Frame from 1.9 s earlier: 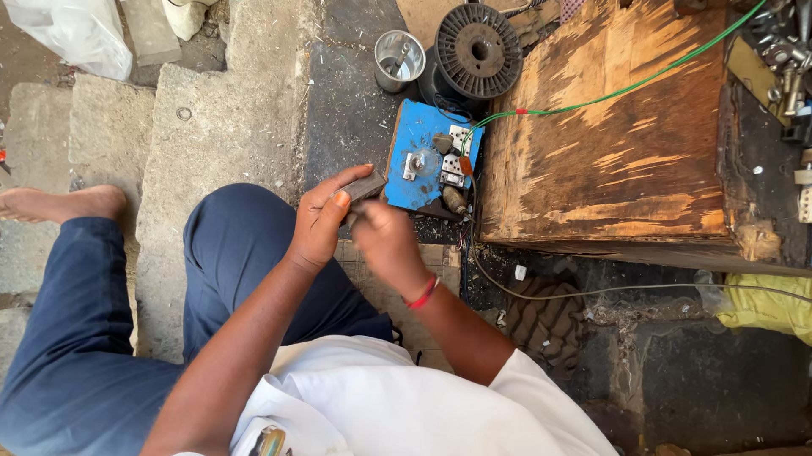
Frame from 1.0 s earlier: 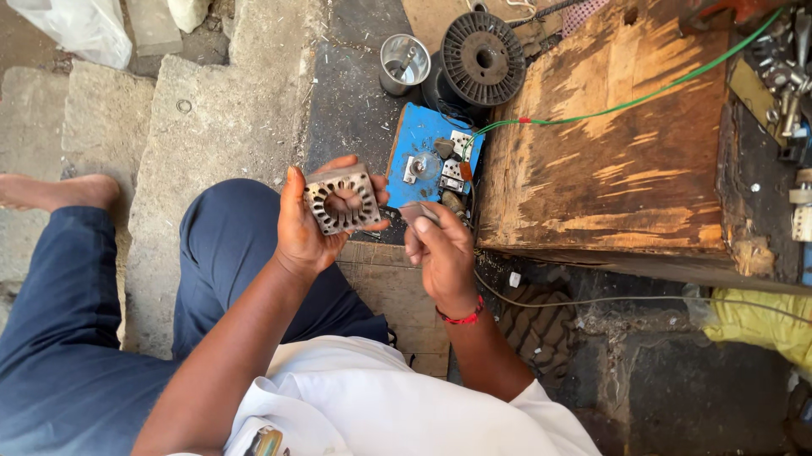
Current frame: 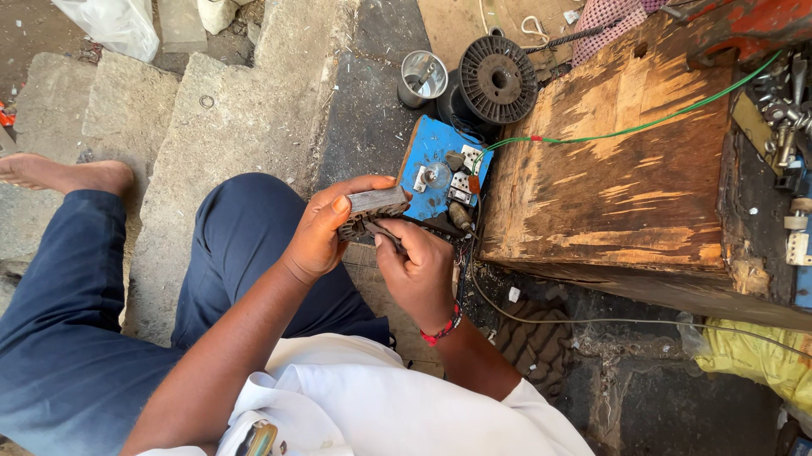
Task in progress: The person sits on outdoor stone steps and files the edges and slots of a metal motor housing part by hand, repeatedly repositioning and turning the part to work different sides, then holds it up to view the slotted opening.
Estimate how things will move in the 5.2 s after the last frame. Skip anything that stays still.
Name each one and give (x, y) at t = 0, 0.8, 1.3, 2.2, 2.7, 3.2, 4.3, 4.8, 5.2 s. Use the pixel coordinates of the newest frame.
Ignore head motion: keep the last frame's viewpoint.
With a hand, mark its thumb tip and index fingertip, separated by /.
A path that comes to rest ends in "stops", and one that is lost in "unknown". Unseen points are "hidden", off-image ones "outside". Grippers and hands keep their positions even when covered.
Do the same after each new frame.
square slotted metal motor stator: (372, 210) (373, 210) (370, 211) (366, 209) (369, 209) (362, 210) (357, 209) stops
small flat abrasive file piece: (383, 234) (377, 233) (375, 234) (372, 231) (373, 229) (367, 234) (362, 236) (360, 232) (369, 227)
left hand: (345, 199)/(390, 182) (349, 200)/(388, 185) (343, 198)/(386, 185) (335, 189)/(383, 179) (343, 193)/(383, 183) (329, 192)/(378, 182) (324, 195)/(374, 181) (323, 194)/(372, 181) (313, 189)/(371, 178)
right hand: (379, 238)/(379, 222) (373, 232)/(371, 221) (370, 236)/(366, 225) (370, 234)/(366, 221) (370, 230)/(369, 219) (364, 236)/(358, 225) (356, 235)/(354, 223) (356, 233)/(354, 223) (369, 232)/(365, 217)

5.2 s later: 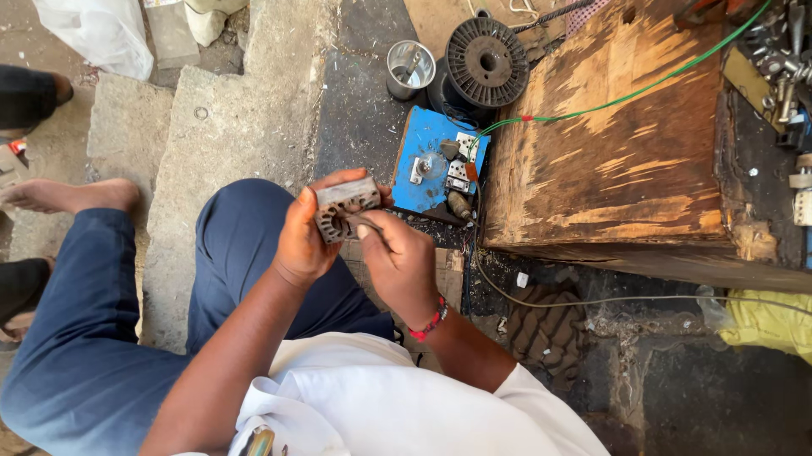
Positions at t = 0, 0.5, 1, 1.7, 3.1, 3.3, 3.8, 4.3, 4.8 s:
square slotted metal motor stator: (345, 208) (346, 211) (343, 210) (342, 208) (347, 205) (356, 205) (365, 210) (369, 211) (370, 206)
small flat abrasive file piece: (363, 223) (353, 234) (351, 235) (349, 234) (349, 228) (356, 227) (359, 233) (400, 224) (381, 220)
left hand: (303, 189)/(363, 173) (299, 191)/(366, 175) (301, 195)/(363, 177) (302, 195)/(359, 177) (309, 196)/(362, 176) (326, 191)/(368, 176) (348, 194)/(375, 182) (344, 183)/(385, 171) (355, 181)/(385, 172)
right hand: (363, 227)/(358, 213) (352, 237)/(350, 222) (346, 238)/(339, 226) (344, 235)/(337, 225) (344, 229)/(343, 217) (353, 228)/(351, 216) (364, 238)/(358, 228) (393, 225)/(388, 213) (380, 224)/(375, 213)

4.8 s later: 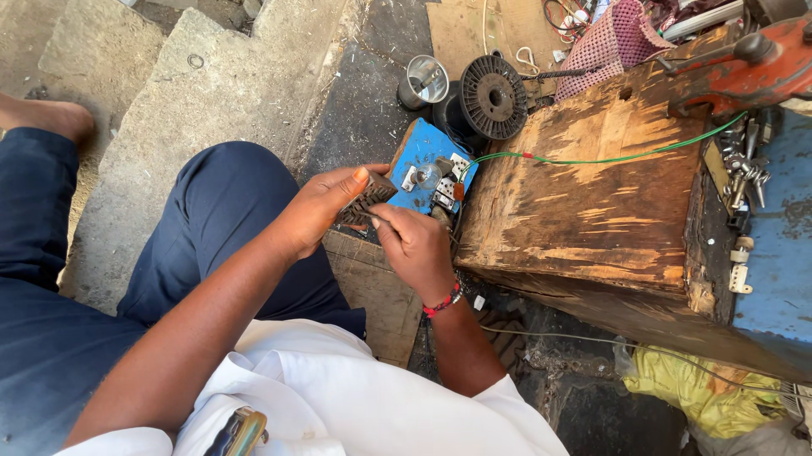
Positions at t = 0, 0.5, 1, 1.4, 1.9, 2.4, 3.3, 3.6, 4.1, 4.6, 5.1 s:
square slotted metal motor stator: (367, 200) (371, 203) (379, 206) (378, 206) (381, 209) (376, 205) (368, 210) (380, 224) (389, 216) (375, 197) (371, 196)
small flat abrasive file piece: (378, 217) (367, 224) (369, 222) (365, 226) (368, 232) (367, 227) (439, 208) (425, 175) (429, 167) (431, 197) (376, 220)
left hand: (361, 172)/(386, 172) (370, 183)/(390, 182) (374, 187)/(393, 190) (375, 188)/(390, 192) (378, 192)/(391, 195) (372, 188)/(392, 191) (364, 175)/(380, 174) (382, 194)/(389, 186) (377, 205)/(396, 198) (364, 187)/(379, 179) (372, 196)/(375, 186)
right hand: (376, 219)/(373, 208) (372, 226)/(363, 214) (372, 223)/(370, 217) (372, 228)/(366, 218) (376, 235)/(365, 221) (372, 231)/(371, 220) (437, 208)/(429, 195) (422, 182)/(414, 167) (430, 163)/(429, 153) (426, 196)/(423, 184) (375, 223)/(371, 212)

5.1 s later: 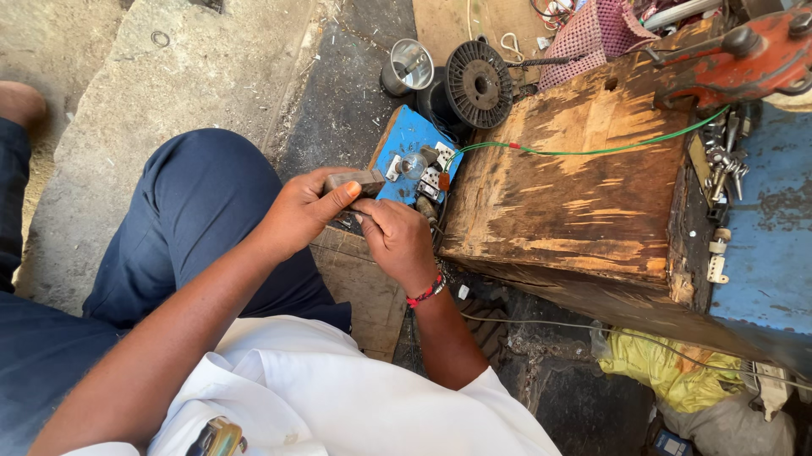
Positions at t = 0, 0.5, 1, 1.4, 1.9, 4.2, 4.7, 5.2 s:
square slotted metal motor stator: (355, 186) (357, 191) (351, 188) (331, 179) (326, 171) (322, 108) hidden hidden
small flat abrasive file piece: (360, 212) (358, 215) (347, 214) (359, 209) (368, 162) hidden hidden hidden
left hand: (356, 187)/(359, 176) (360, 193)/(362, 180) (356, 187)/(356, 177) (320, 152)/(334, 153) (287, 132)/(322, 145) (322, 74)/(335, 74) unknown
right hand: (359, 214)/(356, 203) (358, 217)/(354, 203) (351, 216)/(345, 203) (356, 211)/(355, 201) (363, 166)/(356, 155) unknown

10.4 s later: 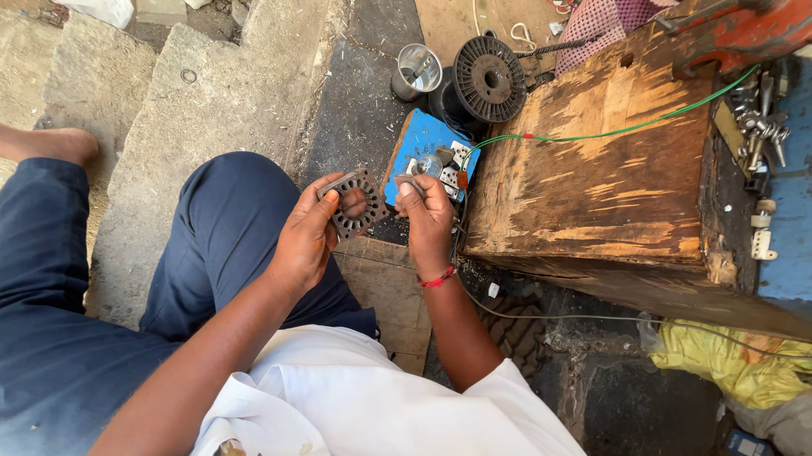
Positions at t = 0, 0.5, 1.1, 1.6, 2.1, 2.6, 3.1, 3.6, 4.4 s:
square slotted metal motor stator: (353, 204) (373, 200) (366, 228) (353, 205) (342, 205) (338, 204) (337, 202) (334, 201) (325, 200)
small flat abrasive file piece: (410, 185) (414, 164) (346, 193) (391, 217) (350, 222) (346, 227) (341, 222) (338, 221) (331, 219)
left hand: (331, 192)/(344, 177) (349, 202)/(368, 180) (336, 204)/(390, 210) (312, 187)/(363, 189) (301, 192)/(350, 192) (302, 194)/(350, 195) (298, 192)/(347, 193) (297, 190)/(343, 190) (284, 185)/(340, 193)
right hand: (402, 180)/(397, 174) (410, 155)/(409, 150) (355, 191)/(362, 182) (385, 217)/(386, 208) (346, 225)/(348, 213) (339, 227)/(338, 216) (338, 224)/(331, 210) (332, 222)/(329, 212) (326, 222)/(317, 211)

